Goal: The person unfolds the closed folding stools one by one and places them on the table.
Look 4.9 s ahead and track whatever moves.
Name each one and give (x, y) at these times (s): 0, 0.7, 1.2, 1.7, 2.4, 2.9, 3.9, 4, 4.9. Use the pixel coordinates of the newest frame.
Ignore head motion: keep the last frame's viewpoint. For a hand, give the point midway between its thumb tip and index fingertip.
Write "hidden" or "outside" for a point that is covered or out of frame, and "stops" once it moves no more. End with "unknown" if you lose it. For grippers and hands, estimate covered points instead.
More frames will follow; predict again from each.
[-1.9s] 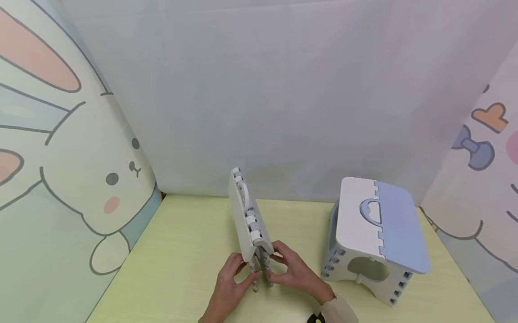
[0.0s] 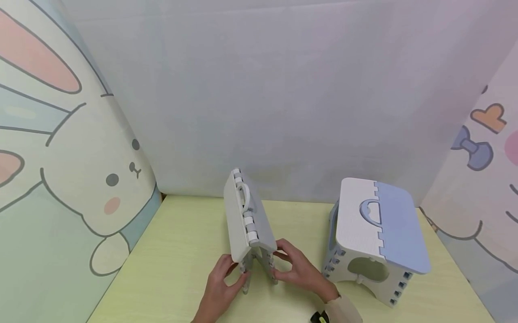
left hand: (245, 269) (241, 269) (239, 268) (236, 268) (233, 268) (230, 269) stops

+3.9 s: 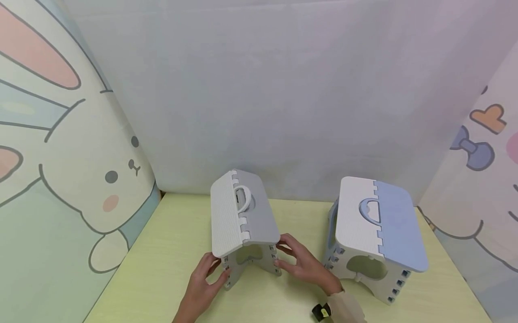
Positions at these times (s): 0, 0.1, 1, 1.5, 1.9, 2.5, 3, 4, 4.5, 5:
left hand: (227, 266) (227, 266) (227, 266) (223, 265) (218, 265) (208, 256) (204, 253) (221, 252) (225, 253) (225, 253)
right hand: (273, 255) (274, 254) (273, 255) (276, 251) (279, 246) (284, 235) (286, 233) (273, 240) (268, 242) (268, 243)

